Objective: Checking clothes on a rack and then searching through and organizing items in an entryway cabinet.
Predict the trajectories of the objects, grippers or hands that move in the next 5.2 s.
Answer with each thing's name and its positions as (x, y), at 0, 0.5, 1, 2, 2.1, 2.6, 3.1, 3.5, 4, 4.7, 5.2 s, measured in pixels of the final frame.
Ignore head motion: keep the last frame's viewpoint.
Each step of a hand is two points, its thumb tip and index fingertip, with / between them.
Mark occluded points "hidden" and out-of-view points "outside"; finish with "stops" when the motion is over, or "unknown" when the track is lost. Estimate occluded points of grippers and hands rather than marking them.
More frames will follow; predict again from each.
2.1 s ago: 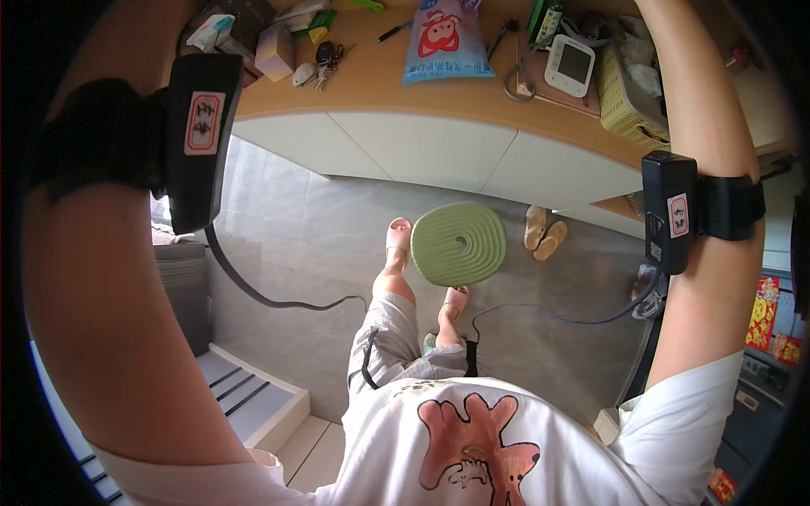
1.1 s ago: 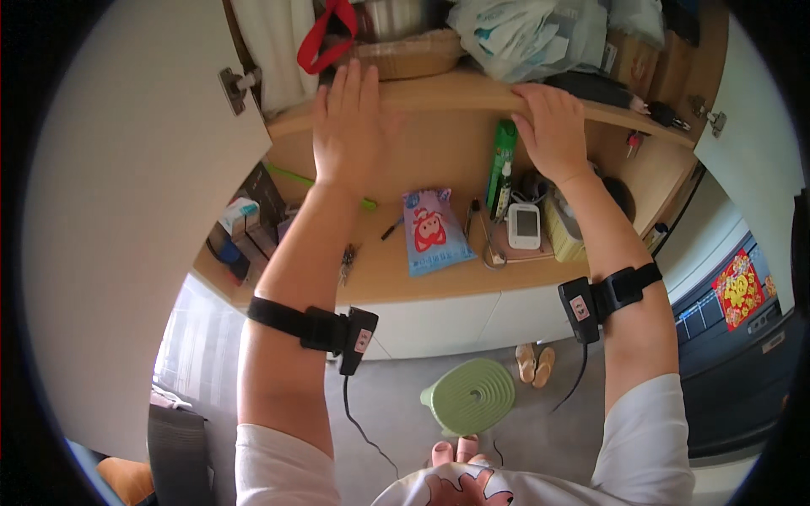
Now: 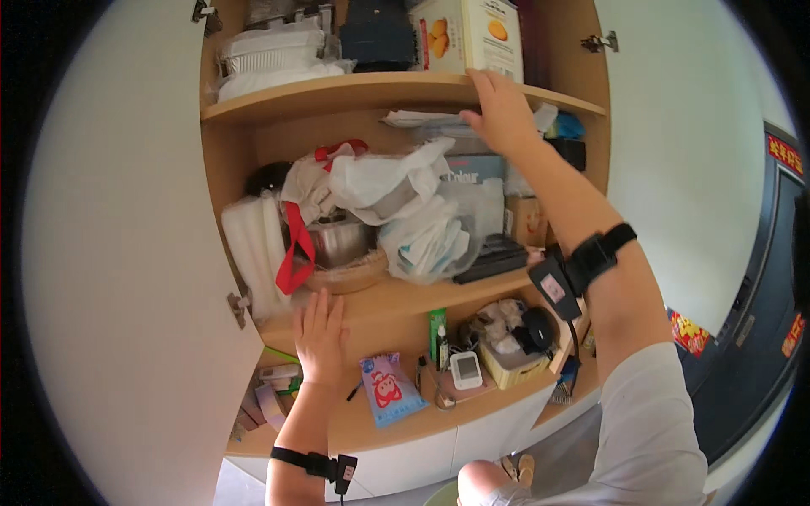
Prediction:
left hand: (342, 331)/(337, 299) (333, 331)/(333, 310) (338, 342)/(333, 332) (353, 351)/(344, 335) (355, 341)/(347, 324) (317, 118)/(321, 98) (310, 86)/(312, 61) (323, 56)/(320, 25) outside outside unknown
right hand: (464, 110)/(471, 75) (464, 85)/(464, 82) (465, 92)/(467, 79) (484, 123)/(476, 109) (482, 125)/(474, 111) (475, 135)/(467, 110) (470, 57)/(467, 40) (458, 14)/outside outside outside outside

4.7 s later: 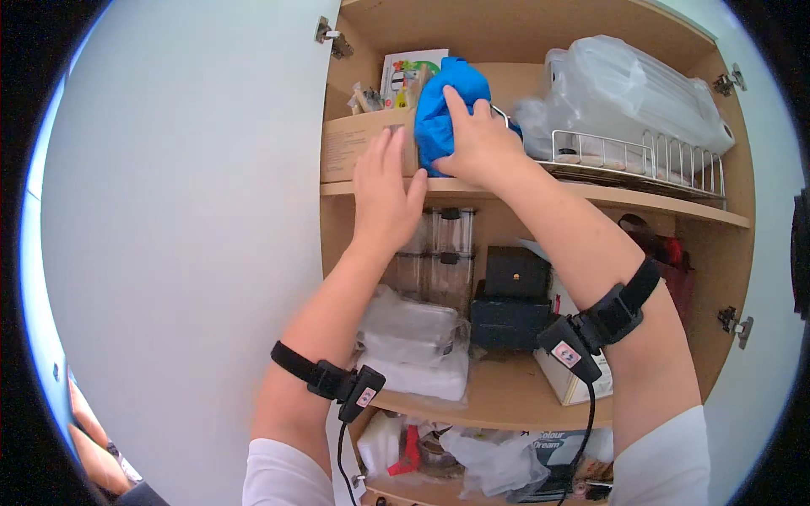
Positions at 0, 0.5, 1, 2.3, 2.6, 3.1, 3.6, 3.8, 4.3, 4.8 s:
blue fabric tote bag: (449, 116) (467, 113) (472, 91) (408, 500) (384, 499) outside outside outside outside (368, 505)
right hand: (440, 166)/(455, 91) (478, 87)/(475, 72) outside outside/(480, 494) (447, 501)/(443, 486) (392, 489)/(390, 485) (368, 501)/(361, 495) (363, 503)/(357, 496) outside outside

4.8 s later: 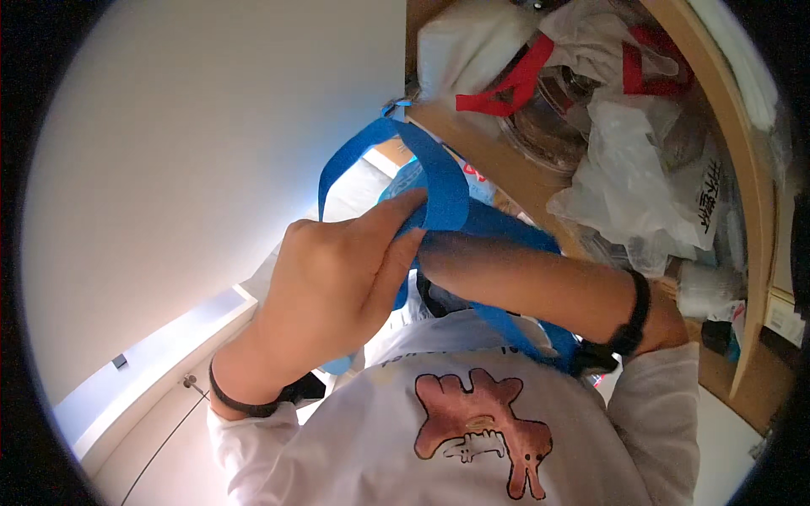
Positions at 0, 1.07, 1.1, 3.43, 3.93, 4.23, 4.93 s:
blue fabric tote bag: (456, 240) (493, 281) (496, 281) (477, 276) (508, 311) (514, 300) (578, 378)
small clear plastic case with blue label: hidden hidden hidden (537, 212) (503, 166) (502, 163) hidden
brass lock cylinder: hidden hidden hidden (574, 279) (552, 276) (555, 238) hidden
left hand: (409, 239)/(415, 205) (475, 260)/(494, 223) (480, 262)/(499, 224) (502, 268)/(502, 192) (516, 220)/(511, 157) (524, 200)/(509, 147) (566, 358)/(615, 233)
right hand: (422, 267)/(423, 263) (456, 270)/(458, 273) (457, 266)/(459, 270) (660, 187)/(627, 171) (630, 179)/(599, 158) (611, 214)/(584, 174) unknown

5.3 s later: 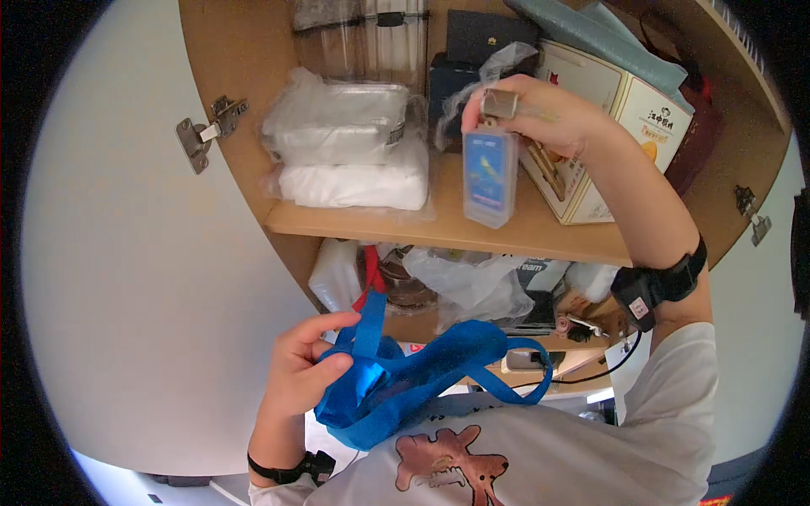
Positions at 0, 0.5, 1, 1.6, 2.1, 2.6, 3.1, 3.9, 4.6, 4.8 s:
blue fabric tote bag: (405, 379) (403, 379) (394, 373) (404, 376) (419, 397) (389, 366) (367, 332) (411, 391) (404, 393) (398, 387)
small clear plastic case with blue label: (489, 177) (473, 185) stops
brass lock cylinder: (538, 162) (518, 176) (522, 193) stops
left hand: (353, 357)/(354, 316) (348, 355)/(350, 318) (351, 351)/(349, 311) (326, 416)/(329, 368) (328, 443)/(338, 439) (305, 412)/(316, 397) (290, 409)/(303, 390) (398, 376)/(392, 356) (396, 402)/(402, 403) (388, 403)/(397, 404)
right hand: (493, 122)/(475, 128) (475, 144)/(486, 139) (458, 280)/(460, 253) (483, 331)/(442, 325) (477, 331)/(444, 320) (503, 275)/(484, 267) (443, 320)/(432, 313) (466, 364)/(454, 364) (446, 370)/(438, 361) (439, 359)/(430, 358)

